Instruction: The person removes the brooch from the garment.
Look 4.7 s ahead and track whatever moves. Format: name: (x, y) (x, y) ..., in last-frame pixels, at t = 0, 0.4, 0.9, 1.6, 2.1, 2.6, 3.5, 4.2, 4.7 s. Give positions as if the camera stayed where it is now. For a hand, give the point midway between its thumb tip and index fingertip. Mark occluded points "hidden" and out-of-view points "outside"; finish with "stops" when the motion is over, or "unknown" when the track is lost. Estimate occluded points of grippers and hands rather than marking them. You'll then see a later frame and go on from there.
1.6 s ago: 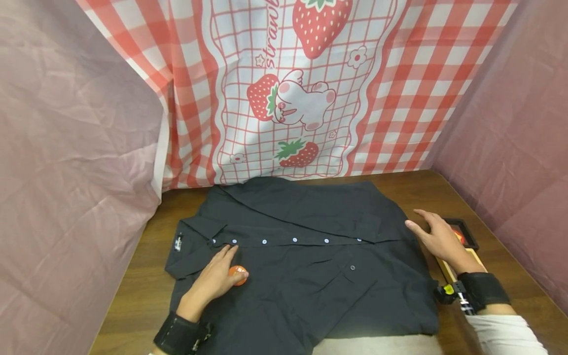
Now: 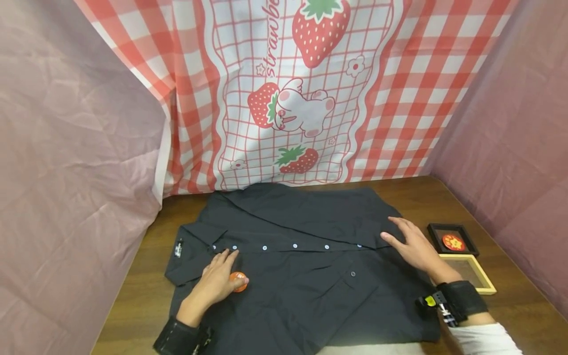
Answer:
right hand: (390, 225) (383, 225) (371, 225) (349, 227) (333, 230) (321, 236) (304, 240) (287, 250) (282, 254)

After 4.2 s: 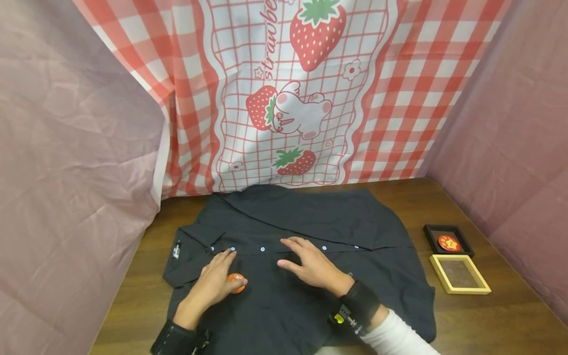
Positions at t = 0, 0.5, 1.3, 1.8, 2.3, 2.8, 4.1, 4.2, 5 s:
left hand: (247, 265) (245, 266) (246, 267) (244, 269) (244, 272) (243, 278) (239, 283) (239, 284) (237, 287)
right hand: (285, 251) (280, 255) (269, 259) (264, 264) (258, 269) (253, 273) (243, 281) (243, 281) (241, 285)

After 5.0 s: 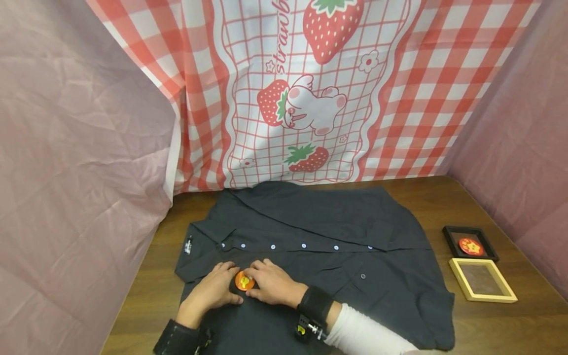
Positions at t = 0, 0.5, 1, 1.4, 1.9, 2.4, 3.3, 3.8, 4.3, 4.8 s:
round orange brooch: (245, 281) (244, 282) (244, 282) (244, 282) (246, 281) (248, 281) (252, 281) (253, 281) (257, 275) (259, 272)
left hand: (247, 285) (247, 284) (247, 285) (247, 285) (247, 286) (246, 285) (246, 285) (246, 285) (250, 279) (255, 270)
right hand: (250, 283) (249, 282) (247, 283) (248, 283) (249, 281) (252, 282) (255, 283) (257, 283) (261, 279) (263, 275)

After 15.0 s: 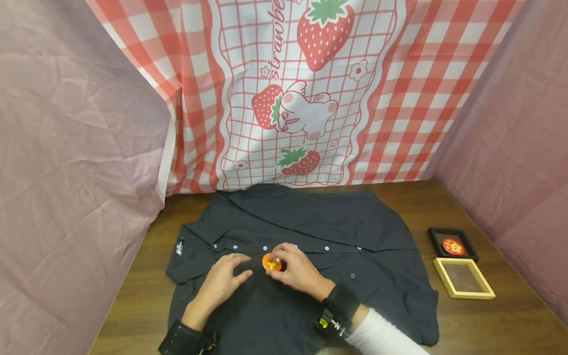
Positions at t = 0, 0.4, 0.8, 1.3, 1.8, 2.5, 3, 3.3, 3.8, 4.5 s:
round orange brooch: (272, 262) (278, 259) (285, 257) (292, 254) (301, 250) (312, 249) (322, 247) (326, 247) (335, 248) (352, 248)
right hand: (274, 266) (278, 263) (285, 259) (292, 256) (300, 253) (311, 251) (320, 250) (325, 249) (334, 250) (350, 250)

